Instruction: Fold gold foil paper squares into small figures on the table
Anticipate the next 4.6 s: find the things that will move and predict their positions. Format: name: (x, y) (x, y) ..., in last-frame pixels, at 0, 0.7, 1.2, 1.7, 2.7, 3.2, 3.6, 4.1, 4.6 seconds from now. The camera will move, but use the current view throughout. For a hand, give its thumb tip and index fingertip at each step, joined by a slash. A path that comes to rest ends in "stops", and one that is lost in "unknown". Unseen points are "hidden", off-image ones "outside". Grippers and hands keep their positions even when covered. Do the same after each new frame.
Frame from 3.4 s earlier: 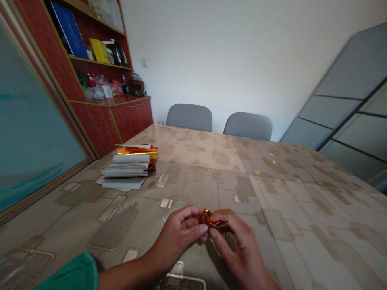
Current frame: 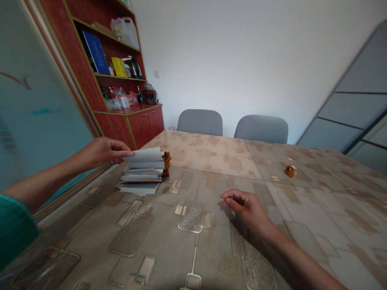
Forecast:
gold foil paper square with white back: (144, 155) (228, 239) (220, 233) (227, 251) (227, 246) (226, 246) (225, 245) (227, 244) (224, 243)
left hand: (140, 148)/(130, 156) (195, 260)/(212, 258) (202, 231)/(202, 233) (209, 255)/(217, 253) (204, 245)/(216, 235) (203, 245)/(214, 235) (200, 243)/(211, 236) (211, 248)/(220, 245) unknown
right hand: (224, 198)/(223, 202) (243, 212)/(228, 201) (243, 216)/(245, 216) (246, 251)/(236, 247) (242, 246)/(247, 254) (248, 243)/(250, 252) (247, 242)/(250, 251) (246, 244)/(247, 241) (239, 248)/(235, 253)

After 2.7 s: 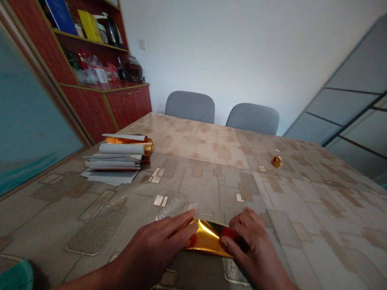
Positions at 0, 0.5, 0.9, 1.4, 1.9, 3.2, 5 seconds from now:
gold foil paper square with white back: (209, 238) (207, 237) (206, 236) (208, 236) (205, 236) (205, 236) (196, 226)
left hand: (183, 238)/(197, 227) (183, 237)/(196, 227) (180, 236)/(192, 227) (191, 241)/(201, 238) unknown
right hand: (224, 236)/(228, 244) (230, 233)/(231, 242) (229, 232)/(231, 241) (228, 234)/(229, 232) (220, 241)/(216, 245) (226, 274)/(215, 265) (198, 244)/(198, 251)

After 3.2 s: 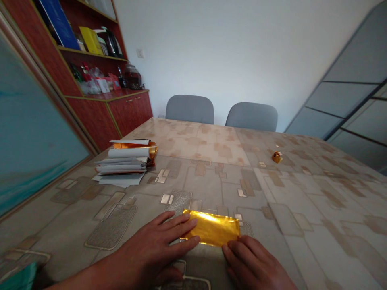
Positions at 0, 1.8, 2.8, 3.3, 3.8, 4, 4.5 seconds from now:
gold foil paper square with white back: (210, 229) (201, 221) (206, 219) (207, 223) (203, 223) stops
right hand: (231, 261)/(220, 255) (204, 237)/(205, 243) (208, 227)/(207, 238) (198, 240)/(201, 249) (200, 232)/(202, 244) (200, 227)/(203, 243) (202, 227)/(204, 240)

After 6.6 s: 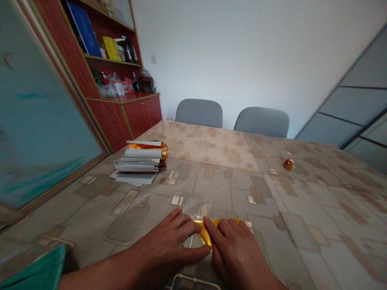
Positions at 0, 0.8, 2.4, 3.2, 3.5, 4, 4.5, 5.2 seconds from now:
gold foil paper square with white back: (207, 231) (218, 233) (211, 236) (208, 241) (208, 244) (207, 237) (206, 226) (202, 229)
left hand: (190, 251)/(211, 253) (188, 248)/(212, 248) (183, 267)/(210, 242) unknown
right hand: (218, 242)/(204, 222) (232, 222)/(226, 224) (205, 224)/(198, 215) (217, 251)/(210, 256) (215, 246)/(211, 243) (213, 252)/(207, 249) (218, 264)/(205, 243) (209, 246)/(209, 248)

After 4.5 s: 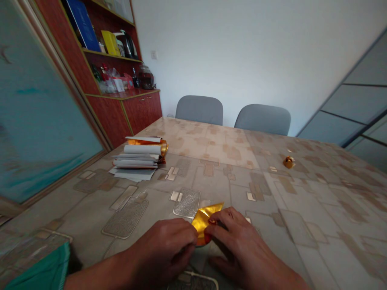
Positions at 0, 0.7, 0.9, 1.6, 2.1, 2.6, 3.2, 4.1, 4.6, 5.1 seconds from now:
gold foil paper square with white back: (204, 222) (200, 225) (200, 224) (198, 227) (200, 224) (200, 225) (204, 223) stops
left hand: (188, 242)/(193, 253) (183, 248)/(183, 257) (182, 243)/(179, 254) (182, 242)/(176, 251) (193, 242)/(197, 244) (185, 245)/(202, 248) (183, 242)/(201, 245) (199, 239)/(205, 219) (198, 242)/(204, 220) (196, 250)/(205, 217)
right hand: (216, 259)/(203, 238) (207, 241)/(207, 243) (205, 238)/(205, 239) (207, 233)/(206, 239) (208, 234)/(207, 236) (211, 234)/(203, 233) (225, 261)/(202, 245) (215, 226)/(206, 213) (217, 228)/(208, 221) (211, 243)/(204, 248)

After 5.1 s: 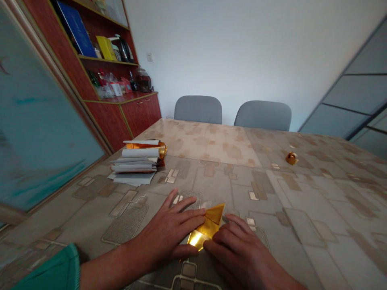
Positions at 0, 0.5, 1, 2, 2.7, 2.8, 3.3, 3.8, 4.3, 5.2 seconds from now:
gold foil paper square with white back: (206, 228) (205, 230) (207, 231) (204, 242) (192, 211) (195, 211) (195, 214) (199, 210) (199, 236) (189, 238)
left hand: (199, 255)/(207, 220) (194, 243)/(210, 223) (199, 248)/(209, 219) (204, 235)/(207, 223) (190, 197)/(193, 207) (191, 196)/(194, 206) (193, 199)/(197, 206) (191, 199)/(201, 201) (208, 213)/(205, 233) (173, 244)/(165, 254)
right hand: (213, 247)/(207, 252) (221, 238)/(211, 233) (219, 221)/(217, 229) (213, 223)/(213, 231) (215, 217)/(211, 213) (202, 237)/(197, 227) (200, 235)/(194, 231) (202, 226)/(202, 217) (202, 240)/(202, 241) (198, 248)/(199, 255)

